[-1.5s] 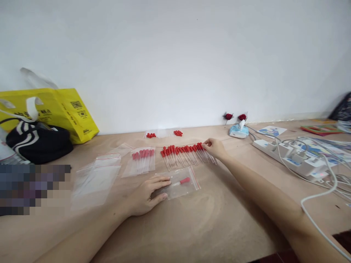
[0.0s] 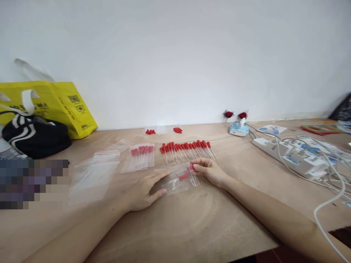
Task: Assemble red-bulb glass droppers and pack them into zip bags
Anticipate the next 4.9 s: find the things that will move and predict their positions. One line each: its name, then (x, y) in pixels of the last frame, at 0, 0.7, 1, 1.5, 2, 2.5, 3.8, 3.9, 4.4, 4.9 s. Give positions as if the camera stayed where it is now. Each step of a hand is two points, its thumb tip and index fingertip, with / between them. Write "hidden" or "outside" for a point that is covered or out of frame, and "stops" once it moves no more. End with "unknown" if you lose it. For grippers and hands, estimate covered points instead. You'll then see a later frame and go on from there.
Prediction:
red-bulb glass dropper: (185, 170) (178, 177) (176, 179) stops
red-bulb glass dropper: hidden hidden hidden (210, 151) (208, 148) (202, 157) (174, 177) stops
red-bulb glass dropper: hidden hidden hidden hidden hidden hidden (208, 150) (208, 150) (201, 149) (202, 158)
right hand: (193, 166)/(193, 163) (186, 174)/(185, 169) (187, 173)/(187, 169) (207, 146)/(208, 145) (205, 144)/(206, 143) (206, 149)/(210, 148) (204, 147)/(205, 147) (203, 146)/(205, 145) (199, 147)/(201, 150) (199, 157)/(206, 144)

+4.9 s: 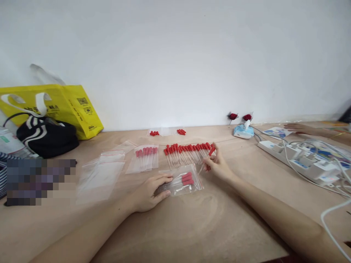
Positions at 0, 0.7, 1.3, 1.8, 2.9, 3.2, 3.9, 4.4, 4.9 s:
clear zip bag: (182, 180) (182, 181) (182, 181) (183, 182) (182, 182) (182, 181) (180, 182) (180, 184) (165, 208)
red-bulb glass dropper: (206, 160) (192, 168) (182, 175) (180, 178) (180, 178) (180, 178) hidden hidden hidden
red-bulb glass dropper: hidden hidden hidden (216, 153) (207, 158) (195, 165) (180, 176) (177, 179) hidden
left hand: (169, 192)/(175, 181) (168, 192)/(173, 175) (169, 194)/(174, 176) (169, 195)/(174, 181) (170, 195)/(174, 180) (169, 194)/(173, 173) (170, 193)/(175, 176) (170, 198)/(175, 177) (176, 198)/(173, 188)
right hand: (203, 158)/(211, 145) (197, 163)/(199, 164) (191, 168)/(192, 170) (201, 159)/(202, 163) (206, 156)/(214, 150) (201, 158)/(205, 158) (186, 169)/(187, 173) (188, 174)/(191, 170) (179, 191)/(178, 184)

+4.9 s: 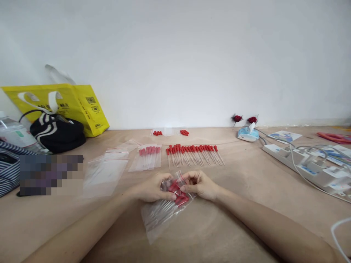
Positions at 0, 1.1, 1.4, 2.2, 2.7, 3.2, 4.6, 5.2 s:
clear zip bag: (166, 207) (141, 160) stops
clear zip bag: hidden (103, 172) (105, 170) (175, 190) (182, 186) (185, 187) (189, 185) (191, 183)
red-bulb glass dropper: hidden hidden hidden (195, 155) (202, 148) (211, 163) (190, 179) (189, 179)
left hand: (177, 198)/(175, 187) (117, 174)/(107, 169) (104, 168)/(105, 166) (161, 202)/(175, 189) (172, 203)/(181, 188) (167, 197)/(175, 186) (175, 197)/(182, 182) (173, 195)/(179, 183)
right hand: (181, 191)/(179, 184) (191, 173)/(195, 175) (191, 173)/(194, 175) (192, 147)/(194, 148) (196, 140)/(198, 144) (216, 151)/(217, 151) (198, 179)/(200, 177) (197, 171)/(202, 174)

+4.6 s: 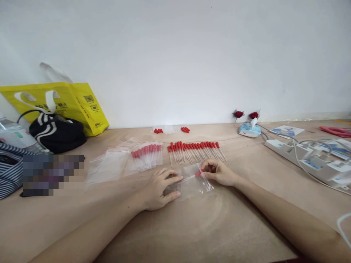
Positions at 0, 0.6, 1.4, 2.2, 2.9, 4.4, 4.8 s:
red-bulb glass dropper: hidden hidden (217, 148) (221, 160) (210, 168) (194, 181) (194, 181)
right hand: (201, 176)/(202, 174) (199, 168)/(204, 171) (211, 142)/(215, 145) (222, 150)/(223, 150) (215, 163)/(217, 162) unknown

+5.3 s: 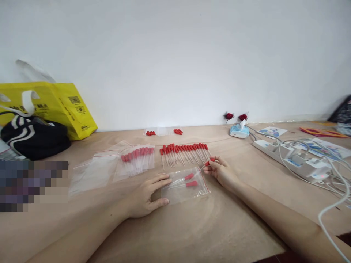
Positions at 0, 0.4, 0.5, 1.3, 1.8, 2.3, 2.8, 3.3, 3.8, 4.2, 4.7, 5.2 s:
red-bulb glass dropper: (203, 167) (187, 183) (186, 184) (183, 181) stops
red-bulb glass dropper: hidden hidden hidden (211, 153) (212, 165) (203, 174) (190, 189) (186, 187) (186, 190) stops
red-bulb glass dropper: hidden hidden hidden hidden hidden hidden hidden hidden (207, 154) (210, 151) (208, 166) (210, 172)
right hand: (207, 161)/(211, 159) (198, 183)/(197, 185) (197, 183)/(198, 186) (208, 151)/(208, 148) (211, 161)/(214, 152) (207, 169)/(210, 167) (202, 188)/(198, 191) (198, 179)/(201, 183) (200, 150)/(203, 148) (208, 148)/(209, 143) (208, 161)/(214, 156) (213, 167)/(217, 166)

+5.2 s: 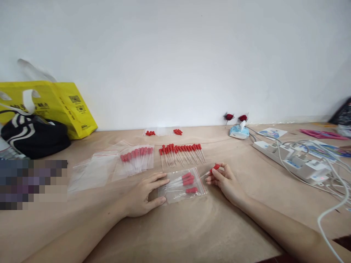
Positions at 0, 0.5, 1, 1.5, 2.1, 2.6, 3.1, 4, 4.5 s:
clear zip bag: (182, 186) (181, 185) (182, 186) (181, 188) (182, 189) (183, 188) (172, 195) (124, 169) (124, 169)
red-bulb glass dropper: (208, 172) (192, 183) (185, 186) (183, 187) (184, 189) (184, 189) hidden hidden hidden
right hand: (212, 167)/(216, 166) (200, 186)/(201, 183) (196, 186)/(200, 188) (197, 188)/(198, 190) (195, 186)/(199, 190) (196, 180)/(203, 185) (185, 181)/(190, 175) (191, 178)/(192, 173) (192, 176)/(193, 172)

